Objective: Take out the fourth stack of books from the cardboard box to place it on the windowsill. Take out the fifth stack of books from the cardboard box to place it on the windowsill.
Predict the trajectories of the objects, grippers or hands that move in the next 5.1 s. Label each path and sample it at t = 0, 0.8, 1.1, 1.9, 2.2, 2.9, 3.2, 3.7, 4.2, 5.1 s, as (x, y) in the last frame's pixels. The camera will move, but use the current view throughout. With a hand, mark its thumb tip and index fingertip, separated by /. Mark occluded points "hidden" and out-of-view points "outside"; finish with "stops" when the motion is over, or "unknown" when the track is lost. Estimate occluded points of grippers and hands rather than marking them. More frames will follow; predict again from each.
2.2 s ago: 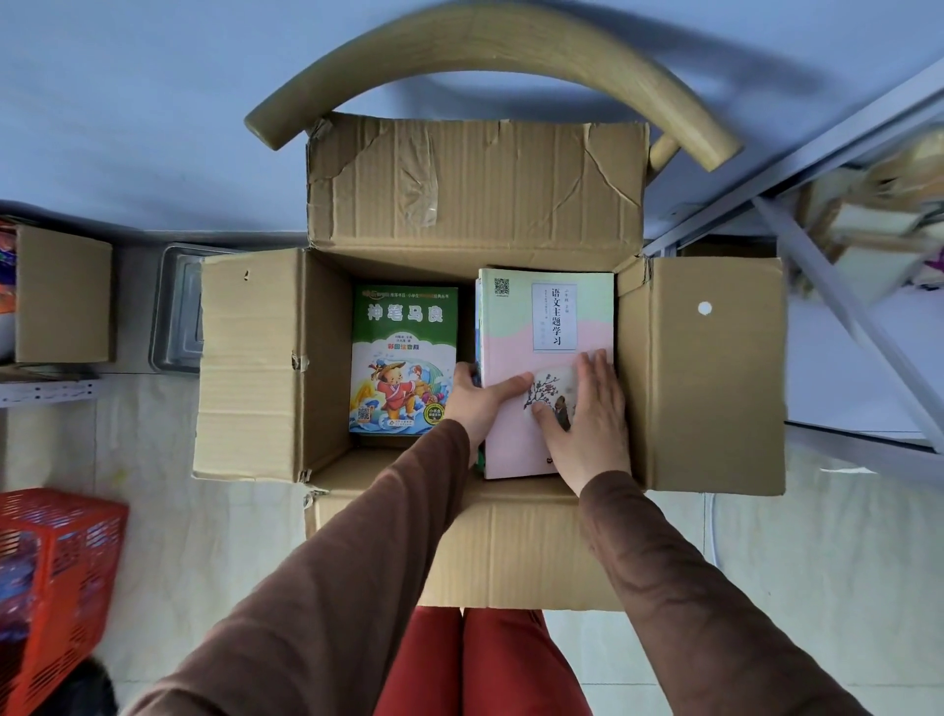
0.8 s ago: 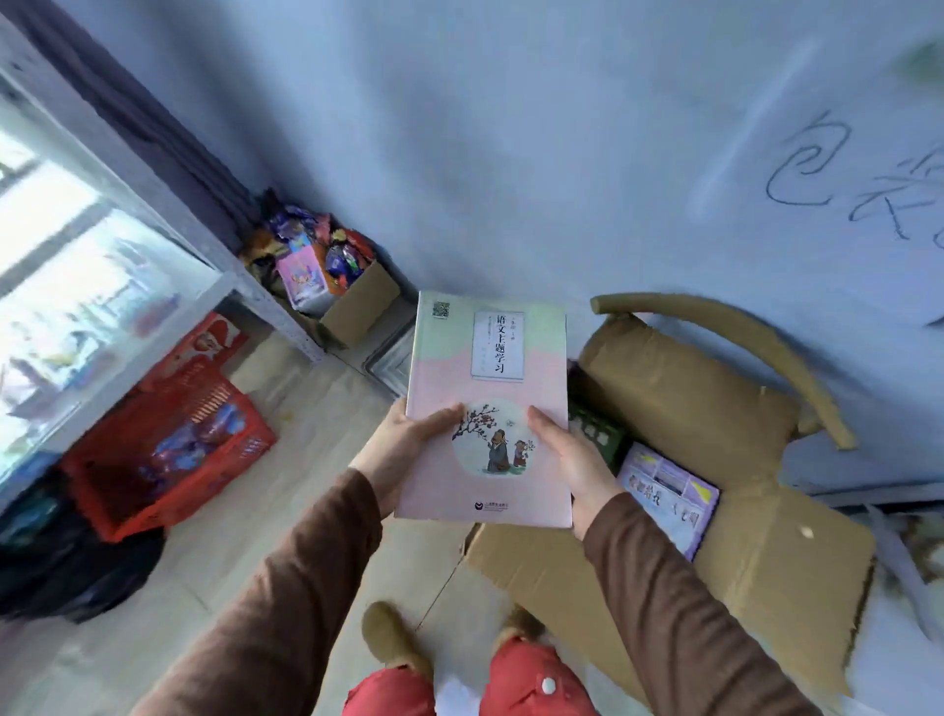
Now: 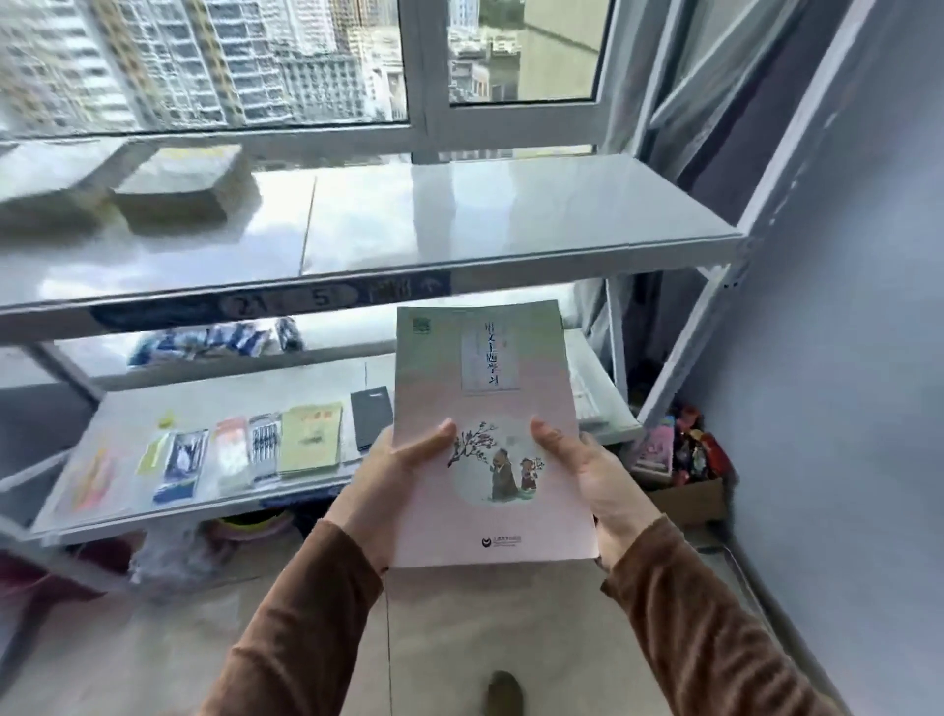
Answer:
stack of books with pink cover: (491, 433) (305, 146) (318, 158) (314, 128) (303, 152) (299, 155) (300, 154) (310, 165) stops
left hand: (456, 430)/(463, 425) (278, 168)/(253, 142) (288, 179)/(268, 152) (286, 161)/(289, 165) (271, 165)/(277, 176) (269, 175)/(275, 169) (266, 172)/(274, 169) (295, 187)/(296, 159) (466, 416)/(492, 392) outside
right hand: (526, 418)/(536, 420) (335, 162)/(354, 154) (344, 176)/(359, 150) (339, 160)/(351, 167) (323, 159)/(320, 171) (327, 161)/(329, 171) (336, 161)/(334, 175) (353, 195)/(362, 177) (516, 457)/(549, 427) outside

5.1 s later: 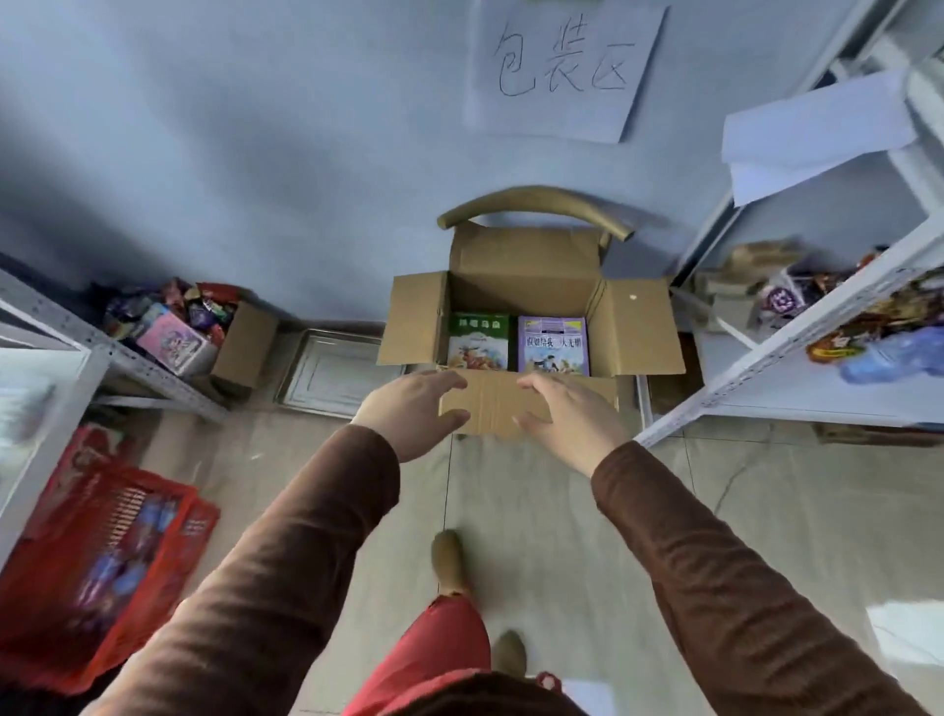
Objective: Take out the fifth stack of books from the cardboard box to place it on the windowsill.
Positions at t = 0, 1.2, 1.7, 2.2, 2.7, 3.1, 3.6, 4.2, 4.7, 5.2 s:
stack of books with green cover: (479, 343) (479, 337) (477, 338) (502, 332) (425, 267) (105, 344) outside hidden outside outside
left hand: (467, 410)/(465, 381) (483, 358)/(472, 346) (477, 362)/(460, 344) (494, 335)/(483, 354) (415, 275)/(403, 295) (95, 361)/(106, 384) outside unknown
right hand: (516, 414)/(519, 381) (486, 362)/(501, 372) (482, 350)/(494, 363) (511, 343)/(515, 346) (441, 279)/(441, 286) (137, 340)/(161, 348) outside outside outside outside

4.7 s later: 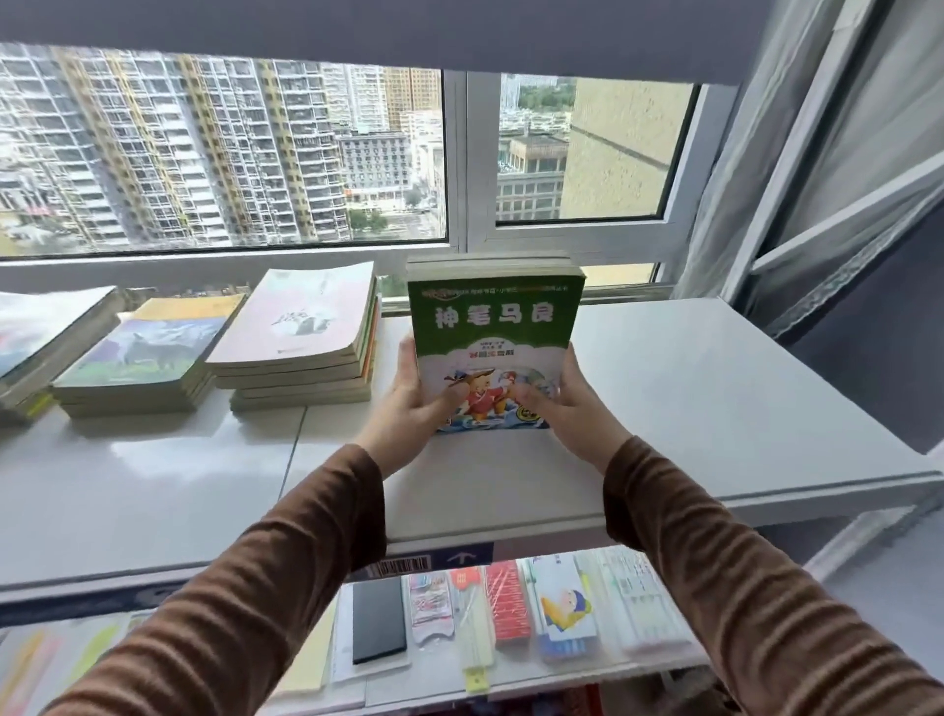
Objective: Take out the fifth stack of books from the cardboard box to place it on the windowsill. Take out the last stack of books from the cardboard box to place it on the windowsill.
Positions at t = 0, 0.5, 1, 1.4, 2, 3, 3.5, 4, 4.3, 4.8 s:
stack of books with green cover: (493, 348) (470, 304) (453, 327) stops
left hand: (465, 388)/(439, 337) (446, 349)/(440, 340) (418, 359)/(414, 337) (423, 356)/(401, 335) (508, 432)/(504, 390) unknown
right hand: (510, 388)/(527, 343) (504, 349)/(507, 340) (468, 340)/(472, 344) (495, 337)/(496, 339) (583, 458)/(598, 414) unknown

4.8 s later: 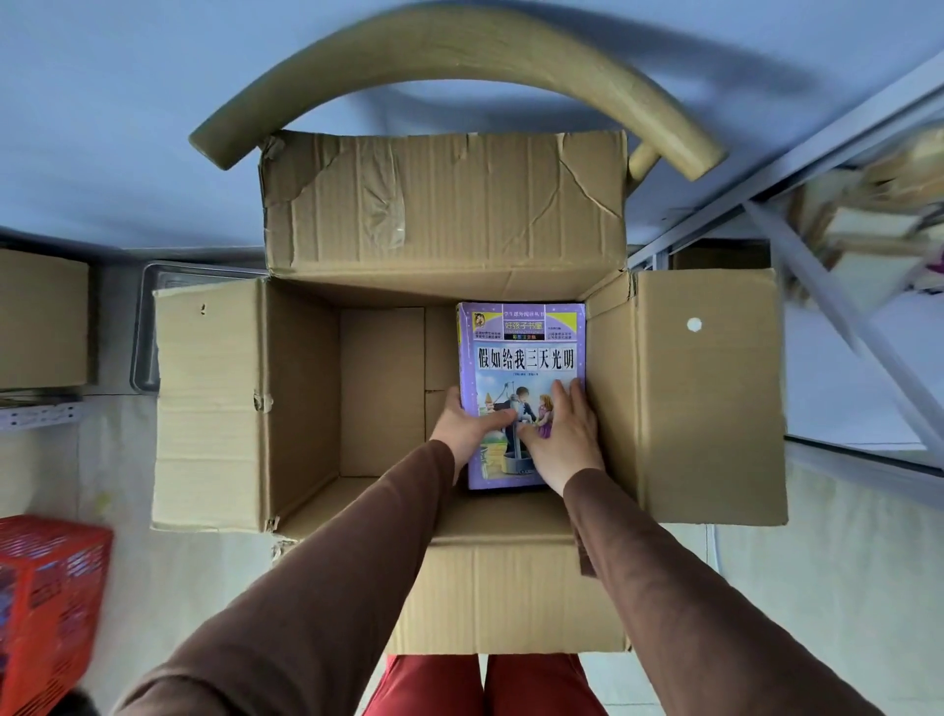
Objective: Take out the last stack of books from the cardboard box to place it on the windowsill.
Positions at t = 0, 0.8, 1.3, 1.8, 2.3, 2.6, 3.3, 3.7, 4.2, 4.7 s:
stack of books with purple cover: (522, 393) (267, 496) hidden hidden hidden hidden hidden hidden hidden hidden
left hand: (519, 417)/(484, 401) (253, 551)/(274, 508) unknown
right hand: (525, 420)/(561, 378) (335, 486)/(365, 463) unknown

